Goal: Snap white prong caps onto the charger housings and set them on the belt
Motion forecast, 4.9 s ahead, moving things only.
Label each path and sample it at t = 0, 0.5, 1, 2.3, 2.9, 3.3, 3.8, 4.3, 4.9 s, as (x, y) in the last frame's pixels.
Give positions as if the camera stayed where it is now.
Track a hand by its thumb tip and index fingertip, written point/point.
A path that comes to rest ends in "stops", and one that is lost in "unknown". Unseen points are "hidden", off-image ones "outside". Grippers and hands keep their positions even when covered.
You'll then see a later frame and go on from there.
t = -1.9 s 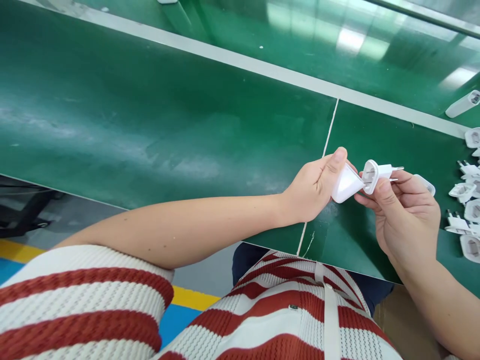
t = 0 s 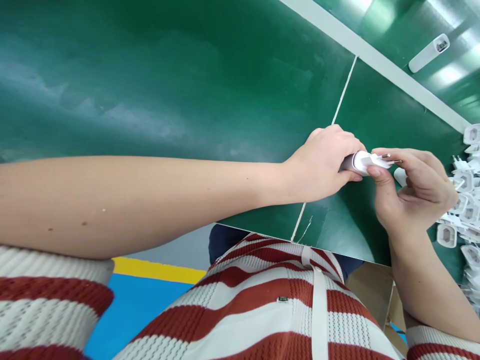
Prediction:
white charger housing: (429, 53) (429, 53) (429, 53) (429, 53) (400, 82) (391, 173) (381, 165) (370, 164) (357, 164)
white prong cap: hidden hidden hidden hidden outside hidden hidden hidden (398, 165)
right hand: (369, 162)/(370, 156) (370, 165)/(380, 152) (370, 167)/(378, 148) (447, 175)/(444, 171) (449, 134)/(462, 131) (442, 178)/(435, 142) (400, 173)/(412, 165) (401, 165)/(424, 142) (380, 172)/(390, 147)

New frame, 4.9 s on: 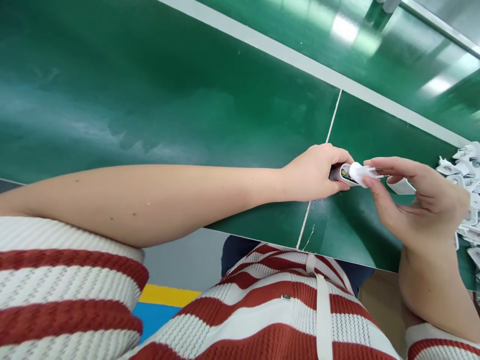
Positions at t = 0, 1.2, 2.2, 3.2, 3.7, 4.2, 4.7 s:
white charger housing: (343, 174) (338, 173) (323, 15) outside stops
white prong cap: (362, 173) (350, 171) outside outside stops
white charger housing: (401, 185) (401, 185) (401, 185) (360, 184) (364, 184) (357, 182) (355, 182)
white prong cap: hidden hidden (434, 173) (429, 162) (395, 175) (378, 181) (373, 181)
left hand: (345, 185)/(352, 175) (346, 184)/(353, 175) (321, 31)/(307, 22) (364, 200)/(368, 175) (363, 194)/(368, 183) stops
right hand: (368, 179)/(370, 159) (363, 172)/(351, 163) (424, 177)/(431, 166) (438, 168)/(440, 150) (393, 175)/(403, 161) (382, 182)/(386, 178) (380, 180)/(376, 181)

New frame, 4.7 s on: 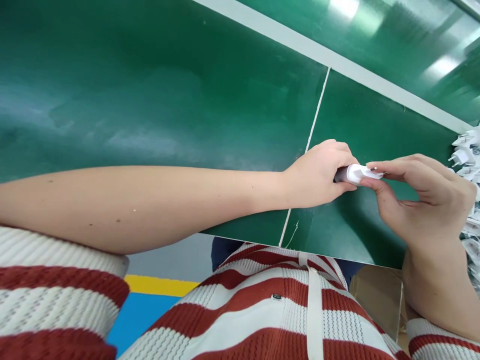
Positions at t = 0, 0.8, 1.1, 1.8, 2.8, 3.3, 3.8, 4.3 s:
white charger housing: (344, 175) (349, 175) (347, 175) (347, 173) (354, 172) (380, 162) outside outside
white prong cap: (362, 174) (376, 174) (365, 175) (358, 177) (369, 174) (318, 39) outside outside
white charger housing: (445, 59) (445, 59) (445, 59) (445, 59) (445, 59) (445, 59) (445, 59) (421, 40)
left hand: (353, 185)/(357, 179) (352, 186)/(354, 180) (353, 185)/(355, 180) (355, 185)/(354, 182) (363, 184)/(369, 164) (387, 146)/(385, 162) (304, 12)/outside (383, 74)/(379, 63)
right hand: (369, 173)/(365, 174) (374, 174)/(382, 169) (368, 175)/(373, 170) (374, 172)/(362, 174) (369, 166)/(375, 141) (401, 158)/(394, 137) (413, 155)/(416, 153) (428, 162)/(424, 160)

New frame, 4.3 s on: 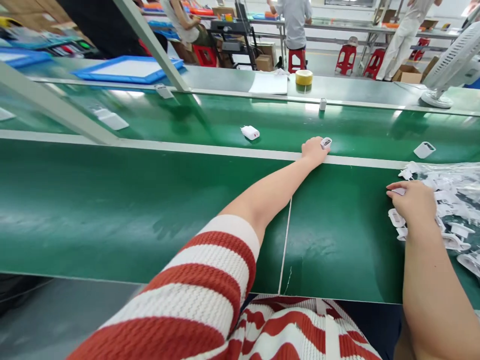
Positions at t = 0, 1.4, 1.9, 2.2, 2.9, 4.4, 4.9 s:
white charger housing: (325, 144) (317, 221) (312, 221) (311, 222) (310, 222) (269, 127) (253, 134)
white prong cap: (398, 191) (310, 220) (300, 223) (297, 225) (298, 224) (267, 121) (249, 126)
white charger housing: (425, 150) (425, 150) (425, 150) (425, 150) (425, 150) (425, 150) (322, 148)
white prong cap: hidden hidden hidden hidden hidden (398, 193) (386, 179)
left hand: (330, 149)/(326, 144) (323, 230)/(325, 220) (324, 229)/(324, 221) (323, 229)/(323, 222) (323, 227)/(324, 222) (279, 126)/(268, 122) (325, 157)/(324, 145)
right hand: (390, 190)/(388, 189) (330, 220)/(324, 209) (326, 222)/(308, 213) (327, 221)/(306, 216) (330, 218)/(310, 217) (390, 195)/(387, 186) (389, 177)/(393, 173)

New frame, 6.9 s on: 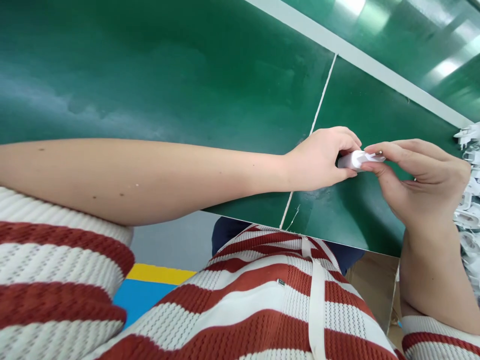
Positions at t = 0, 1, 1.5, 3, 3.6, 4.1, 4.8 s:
white charger housing: (347, 161) hidden hidden hidden hidden outside outside
white prong cap: (365, 158) (437, 133) (427, 119) (407, 158) (412, 160) (395, 140) (389, 138)
left hand: (361, 176)/(362, 168) (409, 142)/(411, 155) (393, 137)/(402, 154) (371, 182)/(387, 160) (369, 184)/(390, 163) (359, 174)/(383, 133) (366, 159)/(394, 113)
right hand: (370, 156)/(358, 155) (379, 177)/(413, 146) (380, 179)/(408, 148) (374, 193)/(396, 152) (367, 195)/(400, 156) (358, 180)/(408, 151) (388, 164)/(399, 134)

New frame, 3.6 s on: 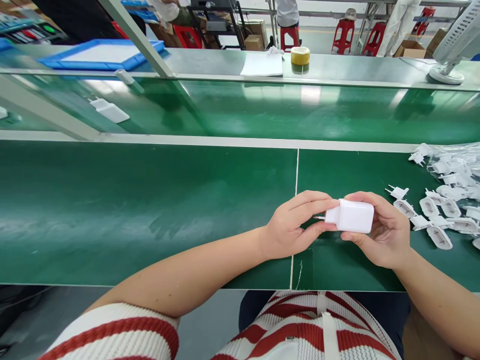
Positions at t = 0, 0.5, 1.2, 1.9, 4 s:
white charger housing: (355, 216) (349, 209) (347, 197) (333, 208) (323, 106)
white prong cap: (332, 214) (332, 199) (329, 197) (325, 203) (322, 92)
left hand: (337, 227)/(342, 209) (334, 219)/(338, 186) (328, 210)/(329, 181) (323, 212)/(337, 191) (331, 213)/(320, 225)
right hand: (340, 236)/(347, 202) (334, 224)/(351, 196) (345, 208)/(347, 184) (343, 214)/(331, 199) (416, 207)/(432, 192)

